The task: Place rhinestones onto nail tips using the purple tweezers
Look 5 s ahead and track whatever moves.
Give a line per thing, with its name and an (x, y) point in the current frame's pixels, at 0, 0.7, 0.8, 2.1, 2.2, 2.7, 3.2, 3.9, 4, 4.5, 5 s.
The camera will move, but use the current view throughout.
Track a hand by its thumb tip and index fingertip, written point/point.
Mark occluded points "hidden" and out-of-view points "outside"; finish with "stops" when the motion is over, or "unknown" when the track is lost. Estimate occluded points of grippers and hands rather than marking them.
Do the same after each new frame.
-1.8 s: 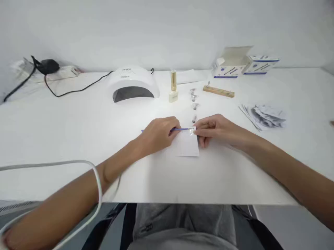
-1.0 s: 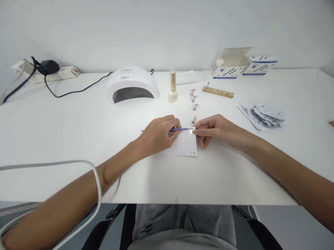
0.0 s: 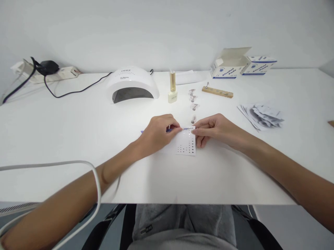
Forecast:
purple tweezers: (168, 129) (167, 123) (167, 123) (168, 125) (168, 125) (165, 119) (160, 107) (165, 120) stops
left hand: (181, 128)/(179, 132) (177, 121)/(177, 123) (177, 121)/(177, 123) (177, 123)/(178, 126) (177, 123)/(178, 126) (175, 118)/(176, 119) (171, 100)/(166, 108) (184, 117)/(187, 122) (185, 118)/(188, 123) (185, 118)/(187, 125) (181, 118)/(184, 125)
right hand: (191, 132)/(191, 136) (201, 126)/(206, 129) (201, 123)/(203, 122) (192, 123)/(193, 124) (192, 124)/(193, 125) (193, 122)/(195, 123) (192, 126)/(195, 128) (192, 128)/(197, 132) stops

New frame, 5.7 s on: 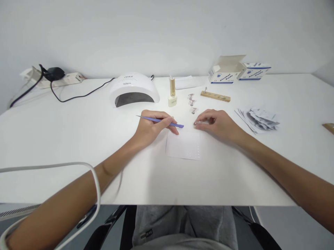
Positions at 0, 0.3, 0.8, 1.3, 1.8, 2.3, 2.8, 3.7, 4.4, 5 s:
purple tweezers: (159, 121) (160, 118) (161, 113) (166, 113) (170, 131) stops
left hand: (177, 117)/(179, 125) (176, 116)/(176, 120) (175, 114)/(162, 103) (173, 115)/(176, 110) (178, 132)/(178, 134) (177, 133)/(177, 137) stops
right hand: (193, 126)/(195, 124) (207, 124)/(204, 120) (193, 146)/(198, 135) (192, 140)/(205, 141) (194, 140)/(194, 141) (193, 136)/(193, 142) (193, 136)/(192, 140) (193, 135)/(191, 140) (193, 137)/(188, 139) (193, 140)/(188, 139)

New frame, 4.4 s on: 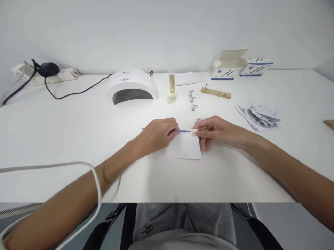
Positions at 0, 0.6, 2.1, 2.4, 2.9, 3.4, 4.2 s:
nail tip on clear stand: (197, 120) (197, 120) (193, 125) stops
left hand: (178, 130)/(175, 135) (177, 130)/(176, 135) (178, 126)/(178, 129) stops
right hand: (193, 135)/(188, 137) (193, 138)/(188, 137) (194, 126)/(193, 127) (192, 128)/(193, 129) (193, 128)/(193, 130) stops

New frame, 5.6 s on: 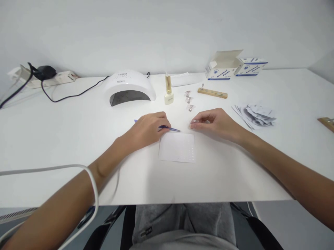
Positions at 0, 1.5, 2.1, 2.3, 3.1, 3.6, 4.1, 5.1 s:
purple tweezers: (160, 126) (163, 125) (161, 123) (161, 124) (162, 128) (163, 126) (162, 118) (158, 120)
left hand: (170, 128)/(170, 131) (176, 125)/(175, 127) (173, 123)/(172, 126) (174, 124)/(173, 126) (174, 127)/(175, 130) (173, 125)/(175, 128) (173, 116)/(174, 115) (175, 113)/(179, 121)

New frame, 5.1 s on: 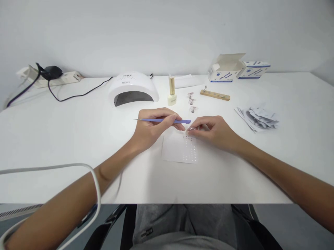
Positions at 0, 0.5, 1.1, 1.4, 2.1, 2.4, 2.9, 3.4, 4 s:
purple tweezers: (162, 121) (164, 123) (164, 123) (164, 123) (166, 125) (164, 124) (161, 120) (161, 115) (161, 112)
nail tip on clear stand: (189, 130) (192, 128) (193, 126) (193, 124) (191, 129) (193, 127) (194, 126) (202, 124) (194, 127)
left hand: (179, 115)/(183, 122) (182, 121)/(184, 126) (182, 121)/(183, 126) (181, 121)/(184, 125) (183, 125)/(186, 129) (182, 123)/(183, 127) (177, 118)/(179, 123) (177, 115)/(174, 115) (169, 108)/(167, 100)
right hand: (189, 131)/(189, 133) (190, 129)/(192, 133) (189, 128)/(193, 130) (191, 125)/(192, 128) (190, 130)/(191, 133) (191, 129)/(192, 131) (194, 128)/(195, 127) (206, 126)/(203, 120) (195, 134)/(199, 133)

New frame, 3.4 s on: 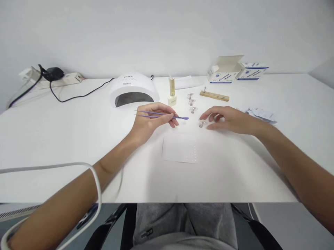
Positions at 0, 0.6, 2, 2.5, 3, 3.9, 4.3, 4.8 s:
purple tweezers: (161, 115) (162, 113) (162, 114) (162, 116) (166, 121) (169, 131) stops
white rhinestone sticker sheet: (180, 148) (180, 148) (180, 148) (180, 148) (179, 145) (186, 145) stops
nail tip on clear stand: (201, 124) (194, 127) (197, 120) stops
left hand: (177, 115)/(174, 115) (169, 108)/(167, 101) (168, 111)/(168, 104) (167, 112)/(168, 106) (176, 121)/(179, 122) (175, 133)/(175, 137) stops
right hand: (206, 126)/(203, 120) (194, 134)/(199, 133) (199, 121)/(198, 121) (201, 122)/(199, 117) (188, 147)/(190, 134) (194, 139)/(194, 145) stops

